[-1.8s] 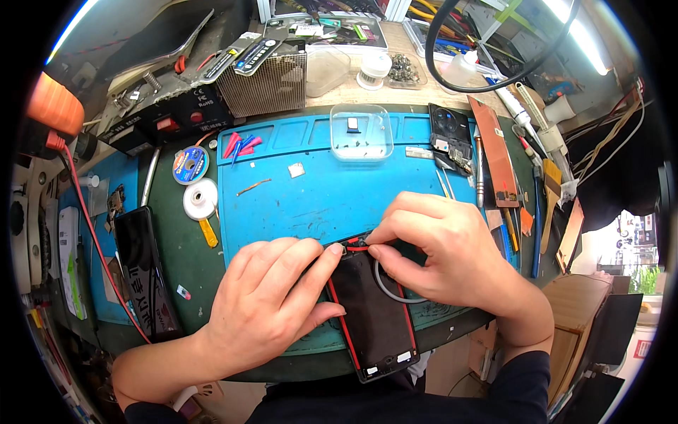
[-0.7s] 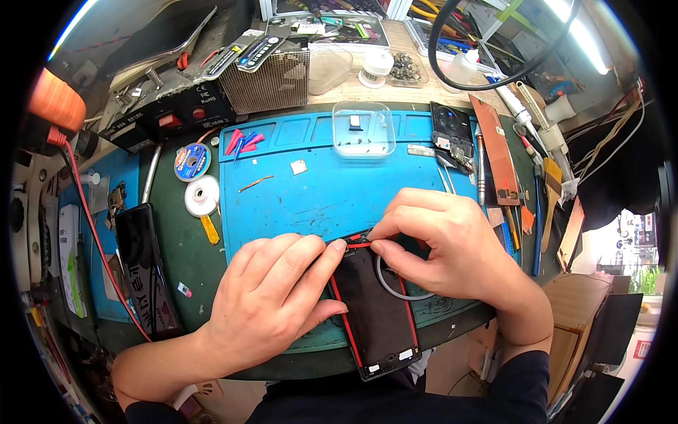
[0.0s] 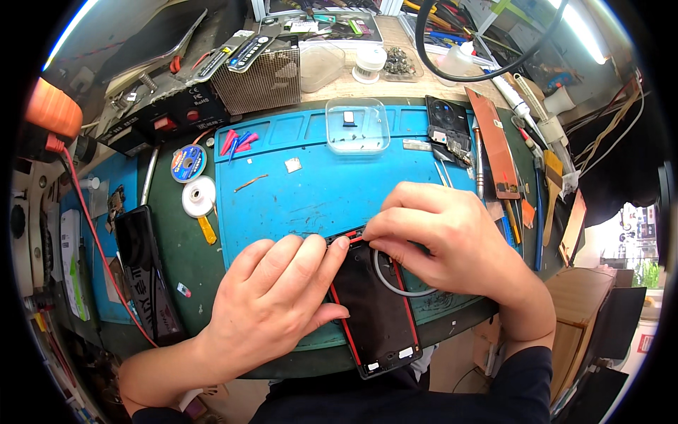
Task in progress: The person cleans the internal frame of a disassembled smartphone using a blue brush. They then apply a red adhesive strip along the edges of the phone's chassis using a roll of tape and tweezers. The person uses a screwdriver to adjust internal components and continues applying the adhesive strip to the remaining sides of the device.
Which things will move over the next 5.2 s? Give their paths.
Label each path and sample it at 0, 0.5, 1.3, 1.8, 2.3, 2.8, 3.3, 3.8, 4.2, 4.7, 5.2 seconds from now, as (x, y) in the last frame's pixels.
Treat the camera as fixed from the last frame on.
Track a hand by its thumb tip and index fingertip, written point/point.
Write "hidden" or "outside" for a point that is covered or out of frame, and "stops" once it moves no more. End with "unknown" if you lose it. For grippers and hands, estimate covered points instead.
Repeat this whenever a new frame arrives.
black phone chassis with red adhesive edges: (374, 304) (376, 304) (370, 310) (366, 300) (351, 272) (351, 272) (351, 272) (351, 272) (351, 272) (346, 255) (350, 251)
thin roll of red adhesive tape: (407, 266) (410, 266) (369, 222) (347, 198) (301, 202) (300, 197) (292, 197) (288, 199) (289, 198) (266, 183) (269, 185)
pink-handled thread snips: hidden hidden hidden (473, 274) (462, 261) (370, 286) (344, 256) (343, 251) (342, 249) (334, 280) (326, 279)
left hand: (338, 312)/(338, 247) (341, 311)/(346, 245) (331, 291)/(330, 233) (314, 228)/(305, 220) (295, 243)/(282, 234) (291, 238)/(278, 229) (288, 243)/(271, 231) (284, 242)/(271, 233) (286, 242)/(268, 232) (264, 231)/(252, 221) (270, 231)/(253, 223)
right hand: (377, 244)/(382, 236) (376, 249)/(381, 237) (373, 251)/(342, 235) (352, 364)/(390, 293) (447, 277)/(460, 247) (371, 284)/(382, 254) (348, 268)/(355, 242) (348, 266)/(353, 241) (348, 264)/(354, 241) (326, 285)/(329, 230) (318, 287)/(329, 227)

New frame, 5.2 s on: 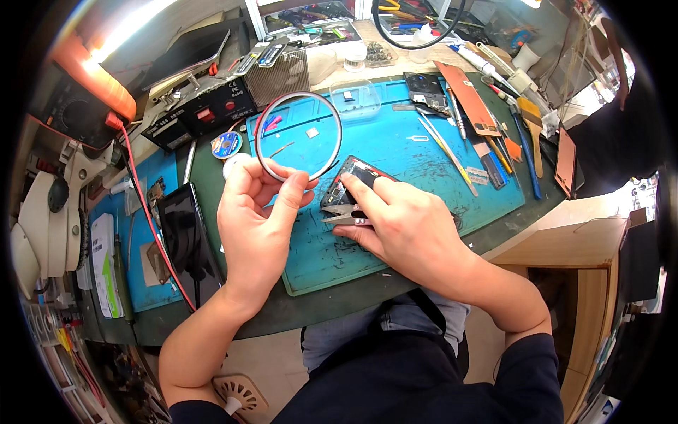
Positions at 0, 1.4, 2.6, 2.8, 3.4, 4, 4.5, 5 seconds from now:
black phone chassis with red adhesive edges: (366, 191) (394, 216) (378, 232) (380, 233) (373, 228) (376, 236) hidden hidden
thin roll of red adhesive tape: (298, 138) (420, 315) (525, 175) (530, 179) stops
pink-handled thread snips: (351, 218) (470, 205) (470, 205) (470, 205) (470, 205) hidden hidden hidden
long metal tweezers: hidden (504, 151) (504, 151) (521, 173) (476, 182) (412, 161) (405, 154) (407, 155)
left hand: (301, 176)/(286, 174) (396, 305)/(398, 289) (382, 287)/(431, 236) (388, 296)/(435, 238) (404, 327)/(428, 268) (360, 262)/(342, 197) unknown
right hand: (345, 235)/(346, 175) (444, 298)/(435, 291) (511, 182)/(519, 187) (534, 206)/(539, 210) (488, 165)/(494, 153) (387, 182)/(372, 171) stops

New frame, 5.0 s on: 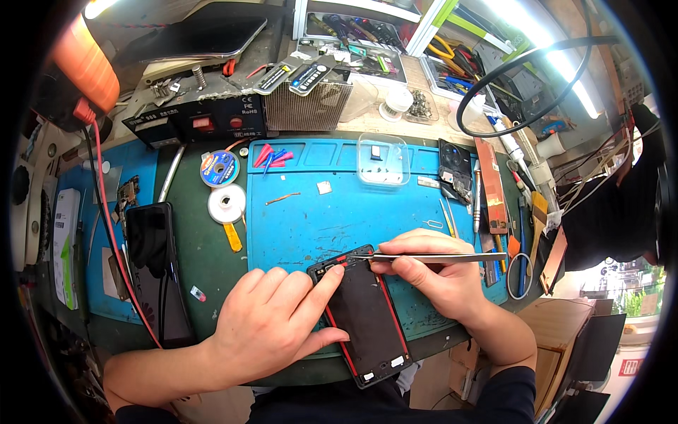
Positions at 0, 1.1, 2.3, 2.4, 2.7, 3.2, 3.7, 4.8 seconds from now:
long metal tweezers: (427, 258) (427, 260) (431, 273) (434, 262) stops
right hand: (392, 266)/(378, 250) (390, 270)/(378, 251) (394, 287)/(380, 272) (395, 275)/(383, 260) (391, 273)/(381, 254) stops

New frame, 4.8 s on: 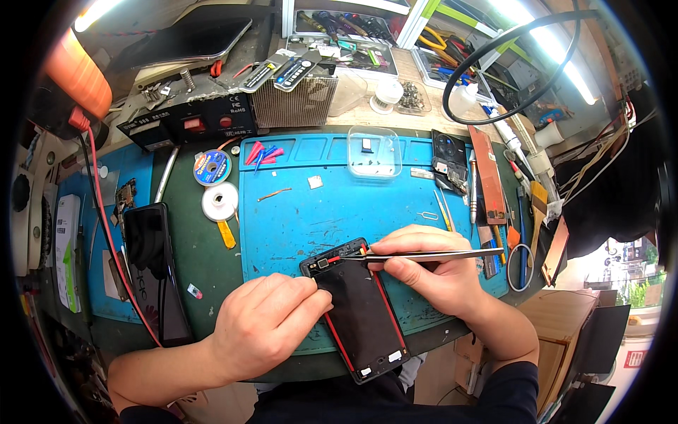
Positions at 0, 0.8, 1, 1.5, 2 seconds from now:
long metal tweezers: (423, 255) (423, 256) (423, 256) (423, 256) (429, 318)
right hand: (382, 268)/(374, 248) (381, 268)/(371, 248) (381, 269)/(371, 249) (382, 269)/(372, 249) (384, 339)/(371, 320)

